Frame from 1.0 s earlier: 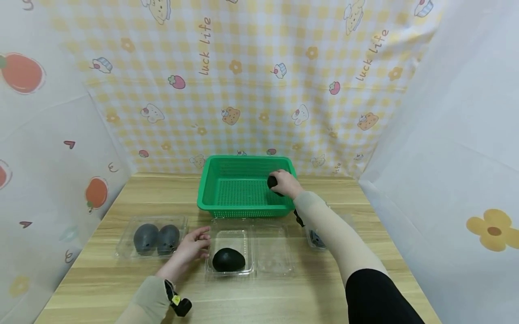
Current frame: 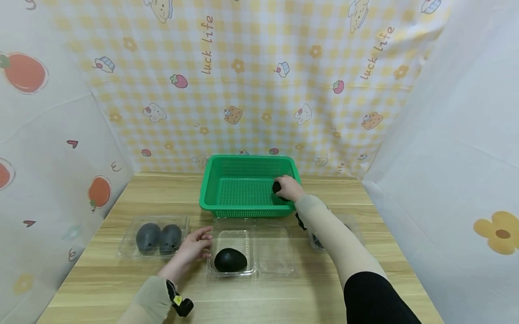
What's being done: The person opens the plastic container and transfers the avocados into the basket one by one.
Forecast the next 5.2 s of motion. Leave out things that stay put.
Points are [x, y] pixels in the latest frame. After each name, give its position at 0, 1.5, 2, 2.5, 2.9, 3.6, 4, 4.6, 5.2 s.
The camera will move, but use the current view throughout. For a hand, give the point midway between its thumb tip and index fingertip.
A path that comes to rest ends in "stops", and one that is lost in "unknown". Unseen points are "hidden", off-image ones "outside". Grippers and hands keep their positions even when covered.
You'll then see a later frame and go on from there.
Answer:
right hand: [272, 187] [270, 192] [270, 193] [270, 188] [259, 187] [226, 223] [219, 242] [214, 255] [213, 258]

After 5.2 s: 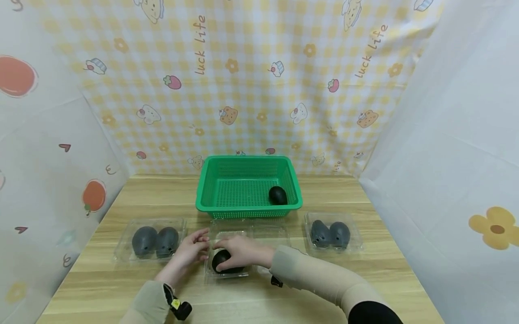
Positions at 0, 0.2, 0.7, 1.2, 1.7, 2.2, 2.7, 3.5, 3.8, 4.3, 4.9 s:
dark avocado: [226, 262] [226, 262] [226, 262] [226, 262] [227, 261] [228, 252] [231, 242] [239, 227] [241, 223] [245, 214] [249, 202]
right hand: [210, 260] [210, 261] [210, 263] [210, 264] [215, 262] [216, 253] [220, 244] [228, 229] [230, 225] [234, 216] [237, 203]

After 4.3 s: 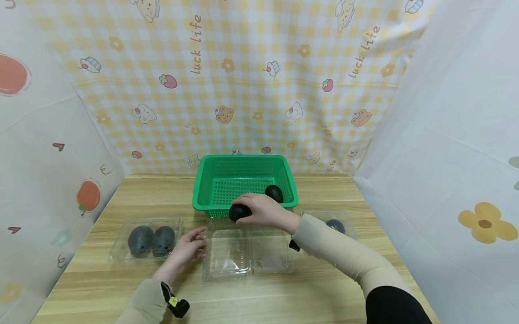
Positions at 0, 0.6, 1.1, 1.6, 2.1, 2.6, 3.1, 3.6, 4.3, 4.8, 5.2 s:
dark avocado: [242, 212] [246, 200] [248, 194] [253, 188] [257, 185] [258, 185] [259, 188] [258, 192] stops
right hand: [231, 214] [234, 202] [237, 195] [242, 187] [247, 182] [249, 182] [249, 187] [249, 192] stops

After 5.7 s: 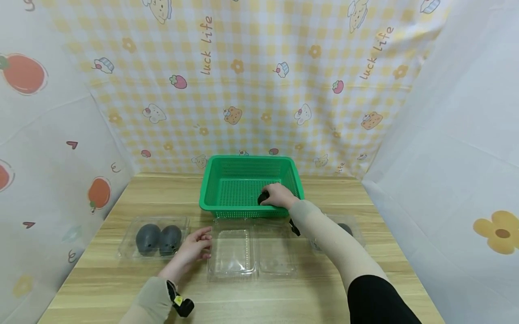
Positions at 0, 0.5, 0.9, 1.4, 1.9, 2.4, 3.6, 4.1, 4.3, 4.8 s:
clear plastic clamshell container: [254, 250] [254, 250] [254, 250] [254, 250] [254, 250] [254, 250] [257, 252] [256, 246] [252, 238] [228, 197]
left hand: [207, 236] [207, 235] [207, 236] [207, 236] [208, 237] [208, 238] [211, 241] [206, 234] [202, 229] [177, 202]
right hand: [257, 199] [257, 200] [258, 199] [261, 195] [291, 199] [338, 221] [339, 231] stops

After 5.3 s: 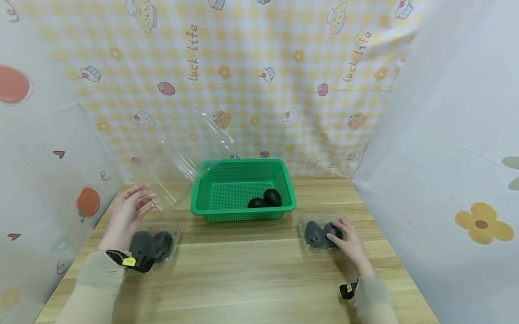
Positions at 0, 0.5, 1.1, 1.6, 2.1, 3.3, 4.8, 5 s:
clear plastic clamshell container: [183, 162] [151, 159] [148, 159] [156, 166] [161, 178] [160, 183] [160, 194] [160, 196]
left hand: [141, 188] [126, 189] [123, 198] [128, 200] [131, 203] [135, 205] [140, 213] [141, 214]

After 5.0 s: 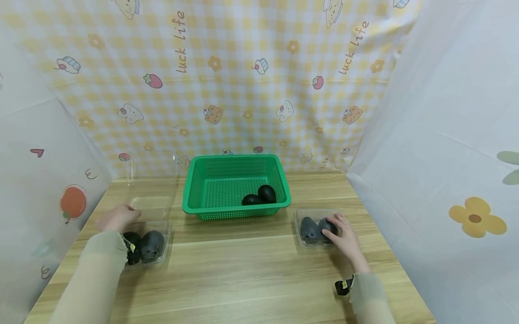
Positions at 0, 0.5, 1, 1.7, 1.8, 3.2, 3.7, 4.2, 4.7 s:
clear plastic clamshell container: [149, 195] [147, 204] [147, 210] stops
left hand: [129, 215] [131, 205] [181, 166] [276, 204] [283, 210] [296, 234] [297, 231] [297, 231] [292, 232]

